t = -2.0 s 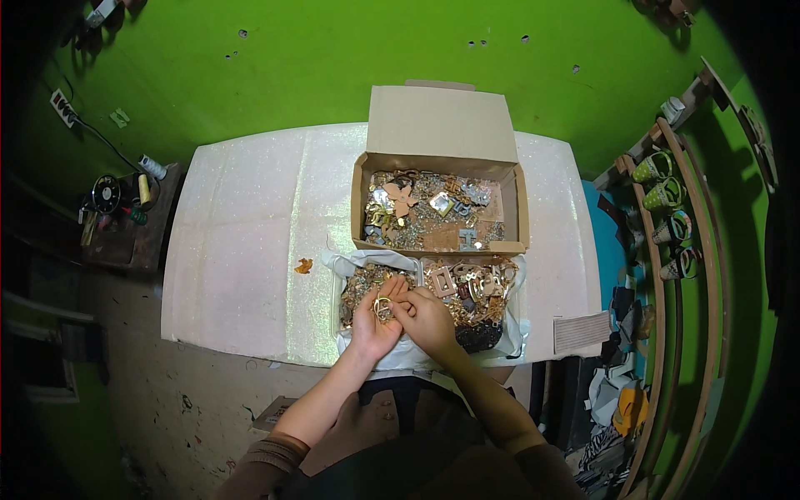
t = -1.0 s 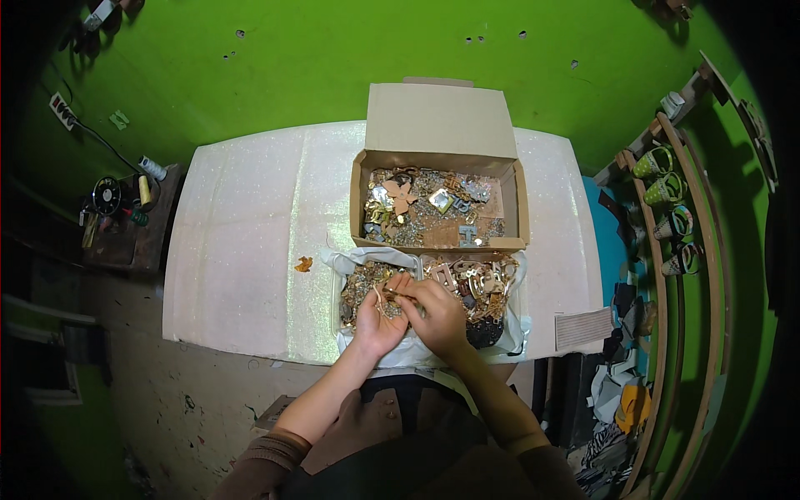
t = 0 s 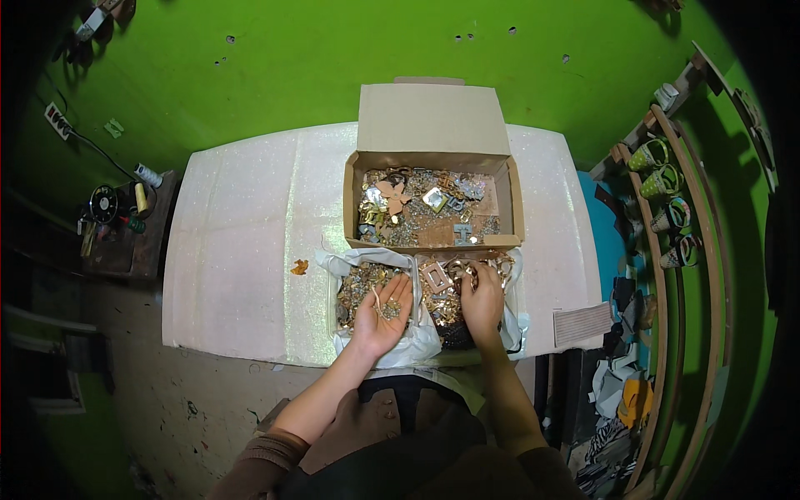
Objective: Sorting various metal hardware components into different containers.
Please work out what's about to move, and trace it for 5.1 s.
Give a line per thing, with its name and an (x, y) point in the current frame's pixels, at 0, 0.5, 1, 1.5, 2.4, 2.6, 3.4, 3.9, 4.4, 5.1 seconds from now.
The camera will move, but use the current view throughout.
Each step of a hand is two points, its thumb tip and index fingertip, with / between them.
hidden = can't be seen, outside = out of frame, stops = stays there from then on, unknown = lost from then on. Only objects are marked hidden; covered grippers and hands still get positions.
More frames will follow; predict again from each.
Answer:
thin gold metal bar: (376, 299) (378, 299) (415, 296) (438, 271) hidden hidden hidden hidden hidden hidden
handful of small silver rivets: (389, 309) (388, 312) (387, 316) (372, 324) (365, 309) (362, 308) (351, 304) hidden hidden hidden
left hand: (377, 287)/(397, 276) (377, 287)/(401, 278) (374, 295)/(393, 285) (361, 302)/(375, 290) (350, 287)/(369, 272) (348, 287)/(369, 270) (336, 283)/(357, 266) (344, 274)/(370, 258) (376, 288)/(375, 262) unknown
right hand: (465, 274)/(470, 272) (385, 310)/(390, 302) (411, 305)/(410, 300) (447, 271)/(439, 265) (389, 306)/(383, 294) (379, 310)/(376, 295) (412, 284)/(404, 275) (388, 310)/(381, 297) (396, 303)/(386, 286) (399, 308)/(392, 278)

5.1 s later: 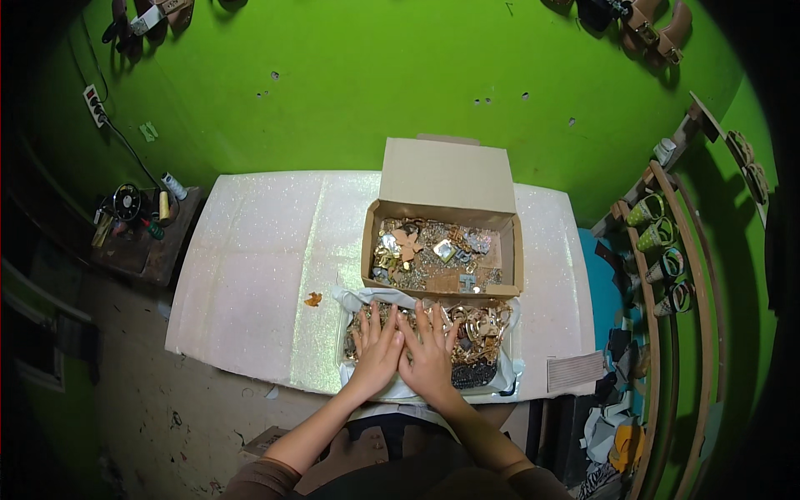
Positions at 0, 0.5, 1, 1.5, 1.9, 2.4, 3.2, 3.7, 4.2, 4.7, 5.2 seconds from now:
shiny square metal buckle: (388, 242) (388, 242) (388, 242) (396, 245) (402, 247) (410, 249) (387, 261) (386, 262) (386, 263) (405, 262) (404, 263)
right hand: (404, 343)/(401, 314) (476, 287)/(473, 275) (437, 283)/(426, 277) (411, 292)/(395, 290) (409, 290)/(395, 288) (415, 252)/(406, 251) (418, 299)/(403, 300) (419, 298)/(411, 300) (438, 288)/(431, 287) (434, 246)/(426, 244) (425, 246)/(415, 244)

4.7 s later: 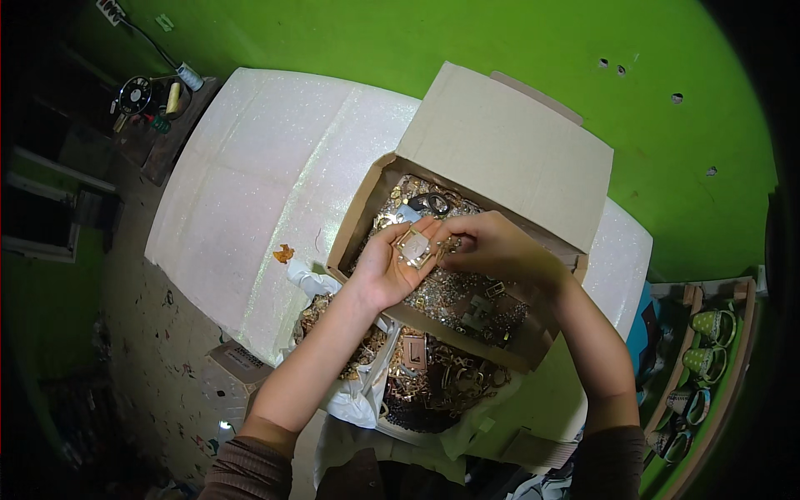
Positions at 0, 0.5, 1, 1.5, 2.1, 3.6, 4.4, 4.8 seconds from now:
shiny square metal buckle: (414, 247) (412, 251) (405, 245) (401, 249) (427, 257) (324, 338) (340, 353) (349, 353)
handful of small gold and silver hardware: hidden hidden (392, 260) (389, 263) (414, 271) (305, 351) (327, 357) (333, 357)
left hand: (405, 225)/(429, 218) (411, 232)/(436, 223) (396, 225)/(413, 215) (393, 228)/(410, 218) (415, 234)/(434, 223) (313, 325)/(338, 319) (335, 328)/(362, 322) (337, 332)/(362, 325)
right hand: (449, 265)/(440, 255) (434, 263)/(420, 253) (458, 305)/(443, 291) (454, 302)/(449, 297) (468, 270)/(461, 259) (315, 365)/(319, 354) (335, 378)/(343, 368) (348, 379)/(355, 365)

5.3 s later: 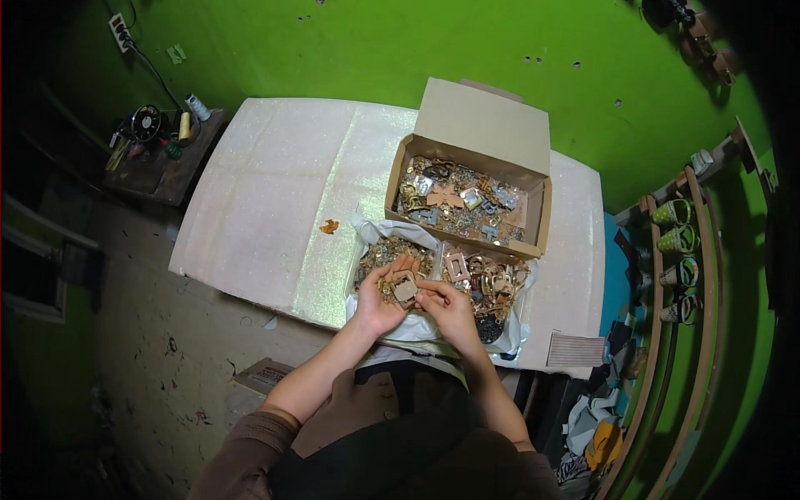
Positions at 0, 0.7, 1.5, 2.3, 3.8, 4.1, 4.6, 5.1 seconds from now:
shiny square metal buckle: (405, 290) (421, 275) (467, 272) hidden hidden hidden hidden hidden
rose-gold cutout buckle: hidden (407, 282) (404, 279) (412, 283) (451, 259) stops
left hand: (388, 266)/(403, 255) (391, 268)/(407, 258) (387, 270)/(401, 258) (394, 273)/(410, 264) (387, 264)/(406, 254) (391, 268)/(413, 259) (371, 265)/(391, 253) (377, 262)/(398, 251)
right hand: (417, 299)/(418, 285) (426, 283)/(430, 273) (474, 281)/(472, 276) (423, 287)/(427, 283) (425, 281)/(423, 272) (395, 286)/(402, 279) (420, 262)/(422, 253) (391, 293)/(390, 275)

